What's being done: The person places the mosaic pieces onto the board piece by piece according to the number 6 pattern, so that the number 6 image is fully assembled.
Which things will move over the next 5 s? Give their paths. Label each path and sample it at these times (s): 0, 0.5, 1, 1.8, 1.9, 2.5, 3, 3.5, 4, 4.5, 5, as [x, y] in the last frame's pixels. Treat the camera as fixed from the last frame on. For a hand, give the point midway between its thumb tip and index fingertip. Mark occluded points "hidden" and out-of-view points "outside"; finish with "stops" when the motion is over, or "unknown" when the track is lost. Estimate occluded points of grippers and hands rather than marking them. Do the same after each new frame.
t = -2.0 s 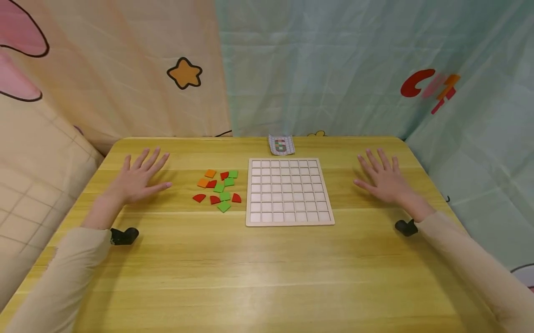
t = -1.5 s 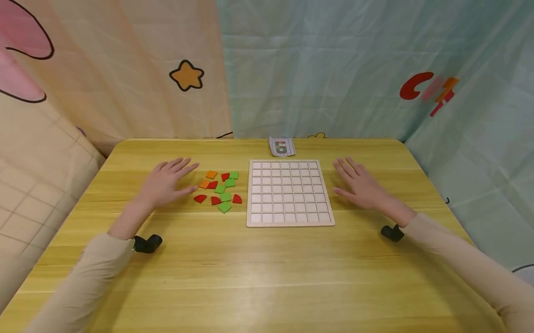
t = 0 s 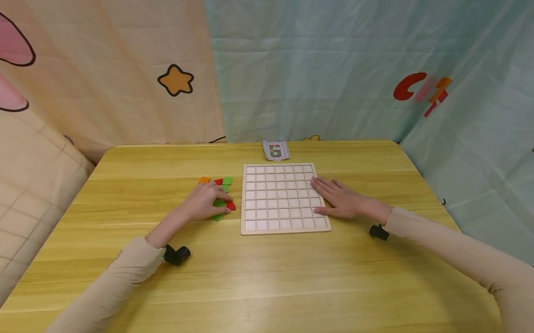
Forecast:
red quarter-circle tile: [231, 205] [231, 207] [232, 205] [253, 185] [259, 183] [278, 177] [287, 176] stops
left hand: [228, 208] [228, 208] [229, 207] [250, 188] [256, 185] [276, 179] [285, 177] [287, 176] [288, 177] [289, 178] [284, 174]

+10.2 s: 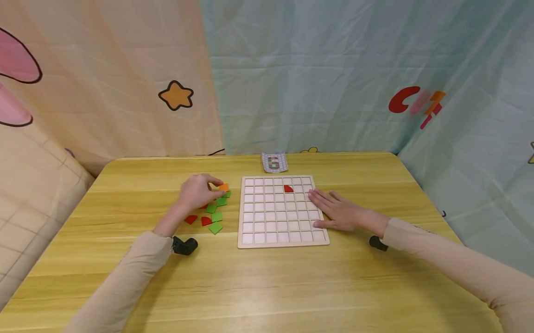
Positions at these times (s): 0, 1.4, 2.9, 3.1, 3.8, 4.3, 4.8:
orange square tile: [224, 188] [269, 188] [279, 189] stops
left hand: [221, 189] [266, 190] [277, 188] [278, 188] [274, 189] [264, 188] [242, 189]

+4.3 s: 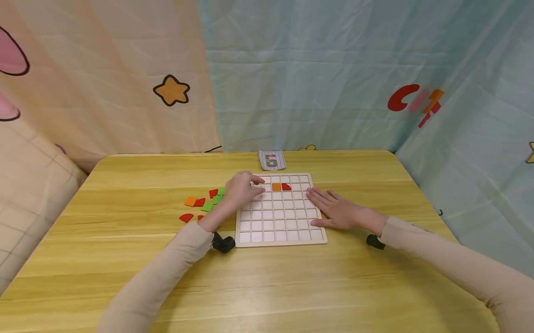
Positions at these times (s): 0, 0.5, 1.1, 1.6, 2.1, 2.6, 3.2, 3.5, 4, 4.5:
left hand: [262, 186] [239, 187] [211, 189] [208, 193] [206, 190] [210, 186] stops

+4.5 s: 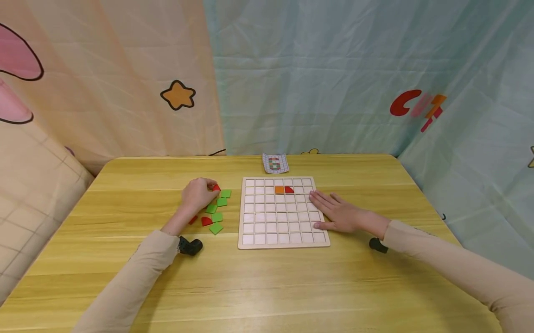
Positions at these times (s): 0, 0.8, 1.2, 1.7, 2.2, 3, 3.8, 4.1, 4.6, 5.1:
red quarter-circle tile: [216, 188] [218, 184] [231, 184] [251, 186] [264, 188] [269, 189] stops
left hand: [214, 188] [217, 184] [230, 184] [250, 188] [264, 189] [269, 189] [270, 191] [269, 191] [256, 186] [237, 188]

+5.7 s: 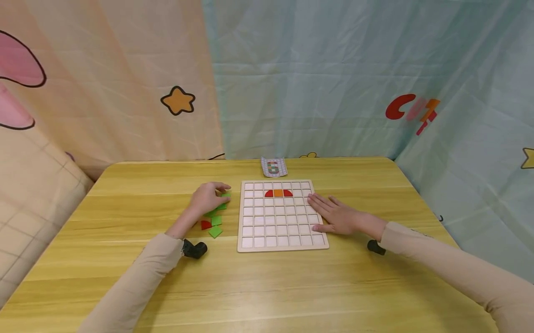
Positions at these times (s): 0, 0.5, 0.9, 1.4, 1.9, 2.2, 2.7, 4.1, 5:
green square tile: [226, 195] [226, 195] [226, 195] [228, 193] [227, 194] [227, 193] [237, 194] [269, 201] [269, 202]
left hand: [227, 194] [227, 191] [222, 192] [223, 193] [224, 194] [225, 193] [235, 195] [267, 202] [245, 202]

